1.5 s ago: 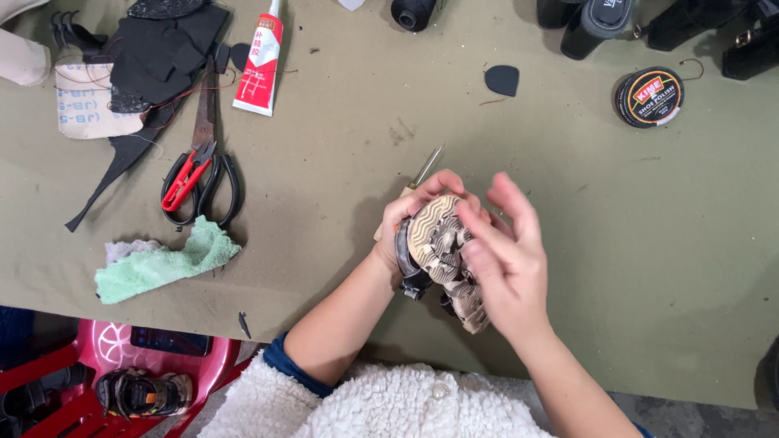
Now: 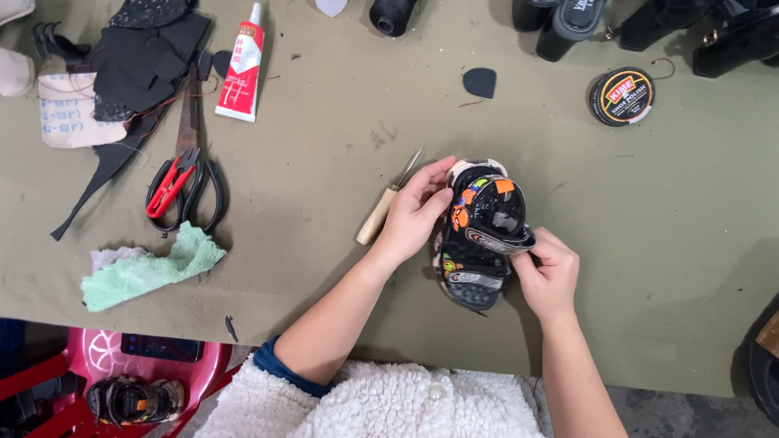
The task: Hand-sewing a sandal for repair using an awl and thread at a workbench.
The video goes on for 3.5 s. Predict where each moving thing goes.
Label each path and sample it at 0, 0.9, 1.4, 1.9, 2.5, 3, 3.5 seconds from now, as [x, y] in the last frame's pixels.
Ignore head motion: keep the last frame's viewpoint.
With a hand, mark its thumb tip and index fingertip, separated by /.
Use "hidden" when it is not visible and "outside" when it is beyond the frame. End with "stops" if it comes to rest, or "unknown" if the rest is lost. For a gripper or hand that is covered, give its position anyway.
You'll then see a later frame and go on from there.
black child's sandal with orange decorations: [480, 237] [496, 239] [496, 233] [495, 233] [488, 237] [482, 235] [469, 252]
left hand: [450, 192]/[452, 159] [477, 245]/[496, 206] [492, 260]/[510, 235] [495, 262]/[508, 243] [450, 227]/[473, 228] [443, 207]/[466, 232] [404, 193]/[436, 168]
right hand: [512, 243]/[509, 247] [541, 239]/[532, 210] [533, 228]/[533, 208] [534, 232]/[534, 208] [513, 244]/[516, 214] [513, 244]/[507, 219] [521, 252]/[515, 228]

